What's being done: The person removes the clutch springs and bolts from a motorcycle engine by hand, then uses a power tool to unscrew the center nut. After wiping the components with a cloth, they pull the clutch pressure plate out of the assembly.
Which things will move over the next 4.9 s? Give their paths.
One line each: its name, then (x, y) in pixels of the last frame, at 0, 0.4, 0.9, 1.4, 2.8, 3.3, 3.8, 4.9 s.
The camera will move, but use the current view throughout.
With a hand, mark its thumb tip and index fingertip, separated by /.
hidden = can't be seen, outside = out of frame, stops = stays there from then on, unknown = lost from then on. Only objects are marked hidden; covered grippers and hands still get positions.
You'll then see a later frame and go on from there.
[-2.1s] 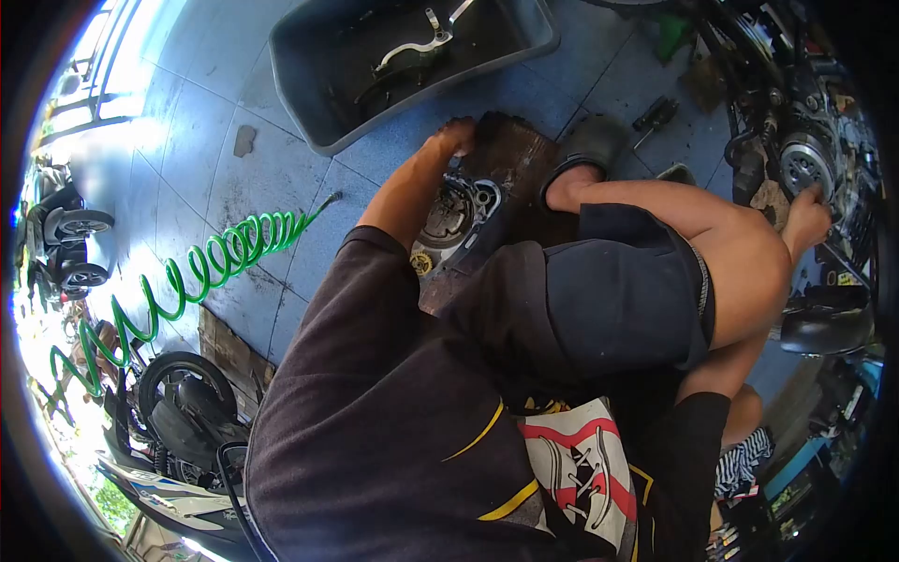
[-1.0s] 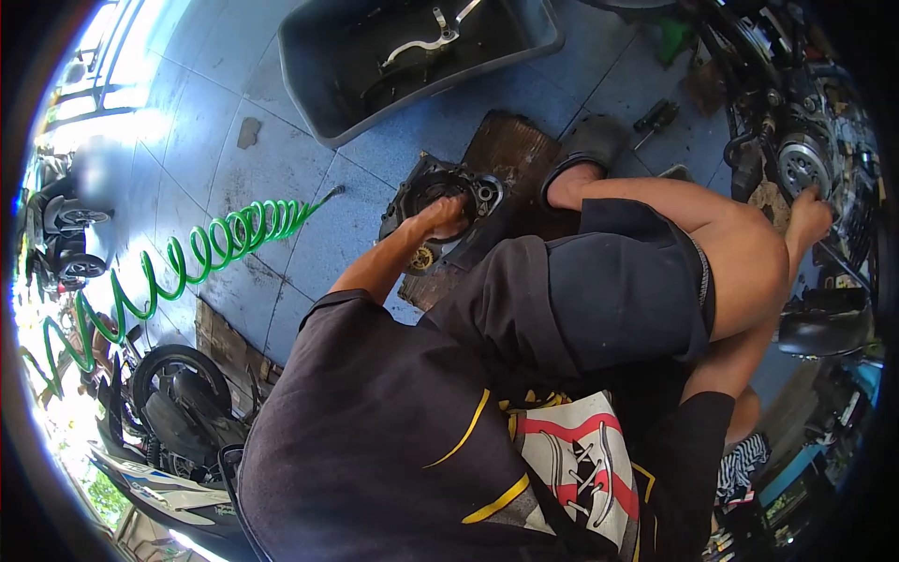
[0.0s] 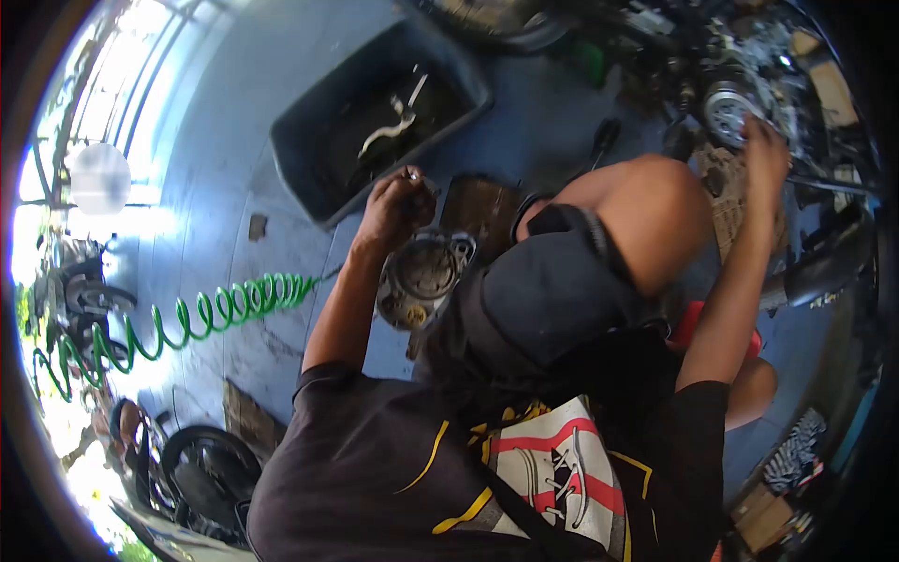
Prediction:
bunch of clutch springs and bolts: (413, 178) (795, 137) (771, 119) hidden hidden hidden hidden hidden
left hand: (420, 181)/(425, 182) (810, 114)/(799, 114) (798, 109)/(788, 117) (742, 113)/(734, 120) (741, 110)/(737, 118) (731, 105)/(722, 112) (730, 106)/(722, 116) (729, 104)/(716, 108)
right hand: (747, 114)/(742, 115) (793, 169)/(818, 155) (741, 164)/(748, 164) (727, 140)/(732, 142) (726, 138)/(731, 141) (720, 132)/(719, 134) (726, 134)/(717, 138) (747, 156)/(756, 161)

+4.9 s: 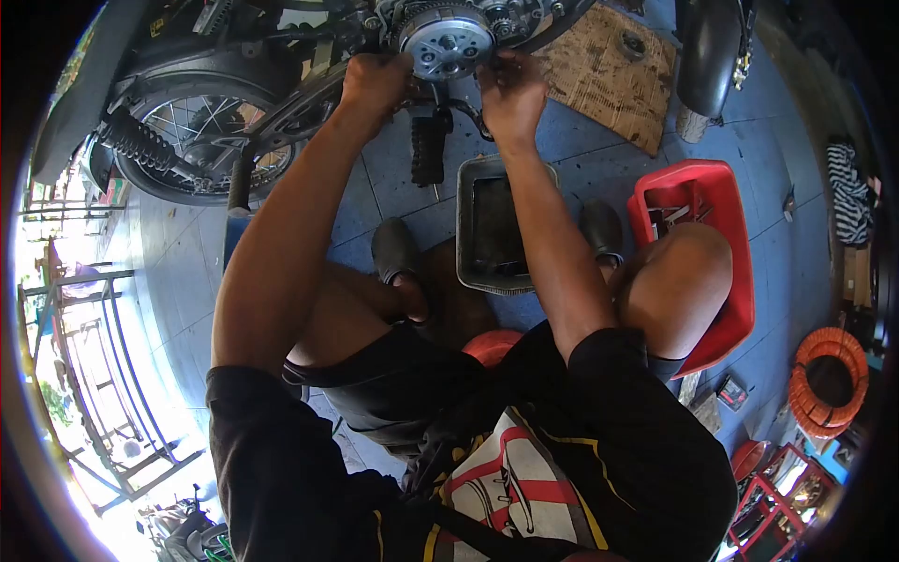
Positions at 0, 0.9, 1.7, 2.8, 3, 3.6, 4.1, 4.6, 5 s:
bunch of clutch springs and bolts: hidden hidden (402, 99) (377, 108) (376, 108) (374, 102) (375, 103) (319, 115) (281, 126)
left hand: (409, 60)/(407, 77) (400, 78)/(401, 89) (412, 71)/(421, 82) (395, 76)/(399, 87) (395, 71)/(398, 83) (394, 71)/(400, 81) (395, 77)/(399, 83) (312, 78)/(319, 59) (259, 143)/(265, 128)
right hand: (483, 69)/(500, 59) (464, 61)/(477, 57) (426, 91)/(428, 80) (475, 66)/(480, 66) (469, 67)/(478, 72) (467, 64)/(476, 64) (470, 62)/(482, 76) (465, 68)/(479, 68) (463, 67)/(477, 69)

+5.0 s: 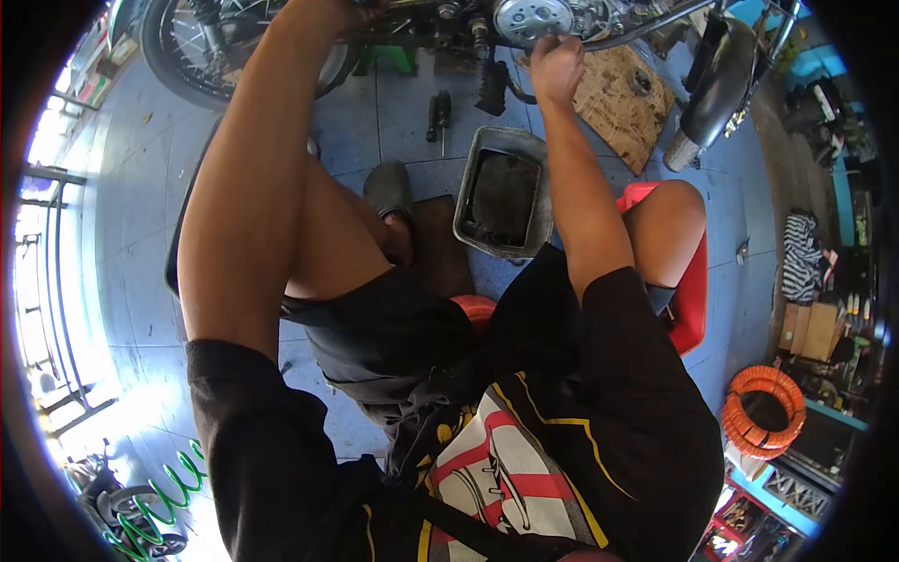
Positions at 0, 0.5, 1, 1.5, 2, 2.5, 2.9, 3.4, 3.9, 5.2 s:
bunch of clutch springs and bolts: (386, 5) (333, 3) (389, 0) hidden hidden hidden hidden hidden hidden hidden
dirty crumpled rag: hidden hidden hidden hidden hidden hidden (630, 254) (630, 254) (630, 254) (645, 264)
left hand: (364, 7)/outside outside outside (509, 21)/(505, 16) (517, 18)/(514, 18) outside outside outside outside outside
right hand: (552, 34)/(558, 42) (539, 39)/(547, 48) (499, 49)/(537, 42) (505, 46)/(536, 39) (513, 66)/(545, 53) (487, 137)/(488, 131) (674, 310)/(676, 305) (658, 298)/(660, 295) (647, 267)/(650, 269) (648, 262)/(653, 261)

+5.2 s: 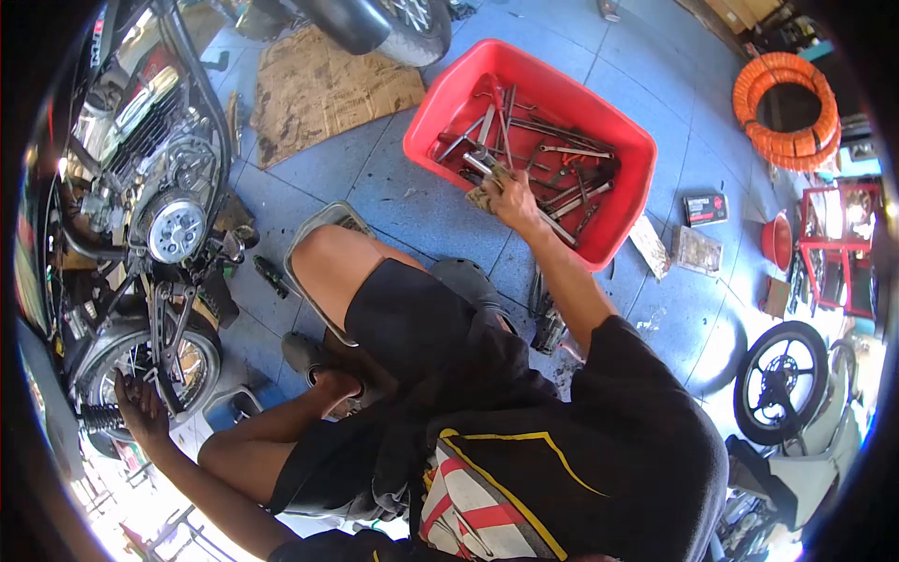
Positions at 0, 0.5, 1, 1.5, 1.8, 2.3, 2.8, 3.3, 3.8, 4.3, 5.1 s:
bunch of clutch springs and bolts: hidden hidden hidden hidden hidden hidden (133, 449) (137, 474) (135, 478) (142, 475) (135, 441)
dirty crumpled rag: (486, 190) (542, 210) (542, 210) (542, 210) hidden hidden hidden hidden hidden hidden hidden
dark metal pliers: hidden hidden hidden (344, 179) (203, 313) (222, 292) (202, 269) (192, 269) (186, 269) (185, 284) (194, 268)
left hand: (116, 372)/(127, 384) (116, 368)/(129, 373) (126, 380)/(127, 369) (106, 407)/(118, 414) (108, 418)/(120, 426) (110, 437)/(119, 439) (110, 439)/(111, 423) (113, 460)/(124, 459) (110, 464)/(119, 457) (116, 459)/(127, 455) (107, 419)/(123, 422)
right hand: (488, 182)/(495, 172) (532, 173)/(544, 171) (538, 154)/(547, 147) (300, 160)/(302, 158) (194, 310)/(177, 302) (226, 302)/(216, 293) (215, 284)/(211, 274) (204, 288)/(203, 285) (201, 284)/(198, 278) (191, 305)/(191, 297) (212, 287)/(205, 282)

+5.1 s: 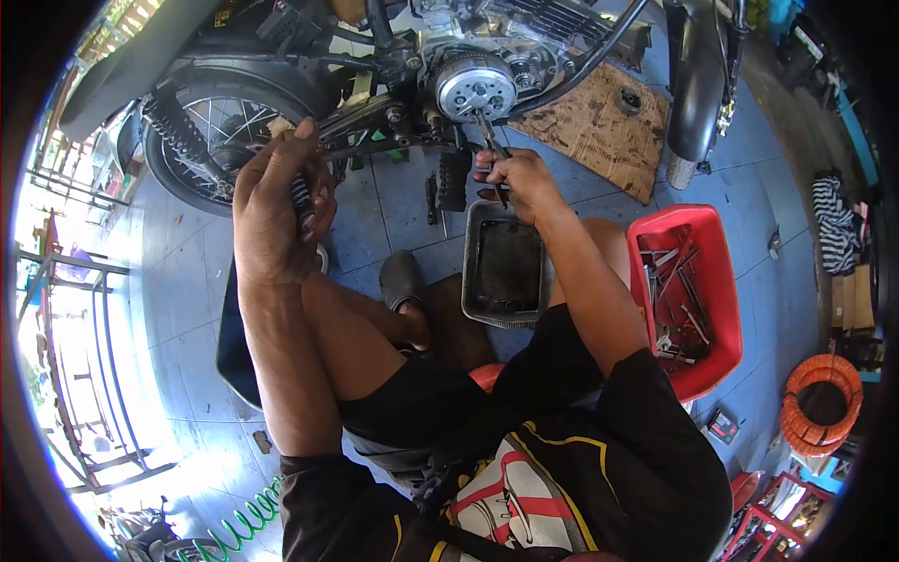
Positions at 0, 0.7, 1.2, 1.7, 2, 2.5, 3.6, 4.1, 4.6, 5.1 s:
bunch of clutch springs and bolts: (301, 194) (317, 186) (313, 184) (326, 181) (327, 187) (352, 184) hidden hidden hidden hidden
dark metal pliers: (493, 145) (494, 146) (497, 144) (491, 141) (492, 158) (463, 204) hidden (502, 268) (676, 227) hidden
left hand: (296, 123)/(316, 156) (319, 115)/(332, 141) (316, 120)/(328, 148) (331, 114)/(341, 142) (334, 122)/(342, 143) (406, 189)/(408, 159) (311, 314)/(315, 318) (270, 308)/(276, 309) (122, 217)/(148, 222) (360, 388)/(347, 381)
right hand: (493, 175)/(485, 163) (497, 176)/(487, 164) (501, 174)/(489, 165) (494, 170)/(486, 164) (499, 199)/(494, 191) (476, 247)/(466, 226) (524, 277)/(511, 262) (519, 285)/(513, 272) (658, 235)/(663, 224) (665, 336)/(665, 335)

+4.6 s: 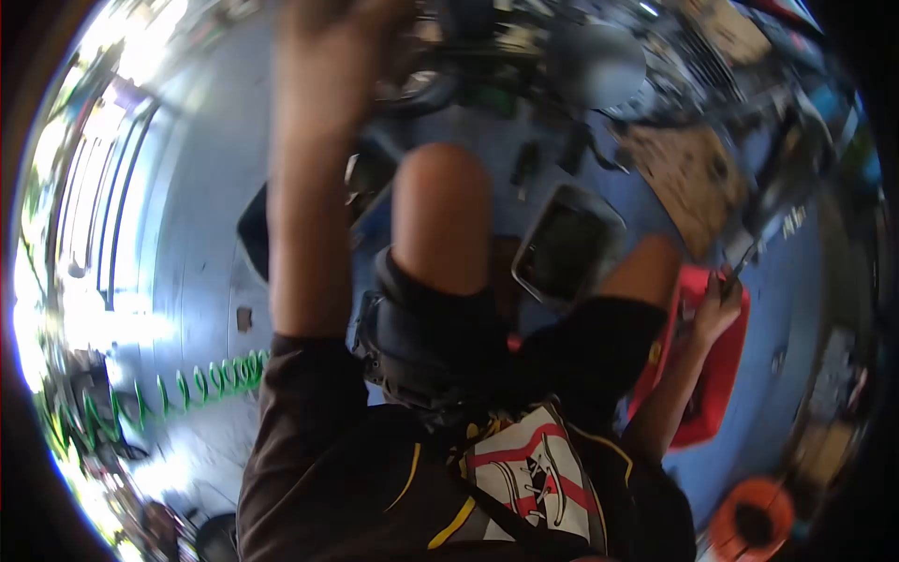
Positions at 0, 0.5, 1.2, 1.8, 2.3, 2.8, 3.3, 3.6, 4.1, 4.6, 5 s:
left hand: outside (385, 301)/(373, 289) (394, 146)/(374, 153) (638, 109)/(617, 81) (638, 95)/(618, 83) (639, 101)/(630, 103) (636, 101)/(635, 107) (637, 101)/(636, 106) (634, 101)/(630, 106) (633, 103)/(614, 101) (639, 105)/(626, 106)
right hand: (718, 276)/(724, 270) (661, 383)/(661, 383) (690, 334)/(702, 341) (640, 114)/(644, 115) (629, 115)/(641, 115) (629, 116)/(640, 115) (638, 116)/(647, 114) (639, 113)/(639, 120) (631, 112)/(639, 117) (629, 117)/(639, 117) (632, 120)/(630, 117)

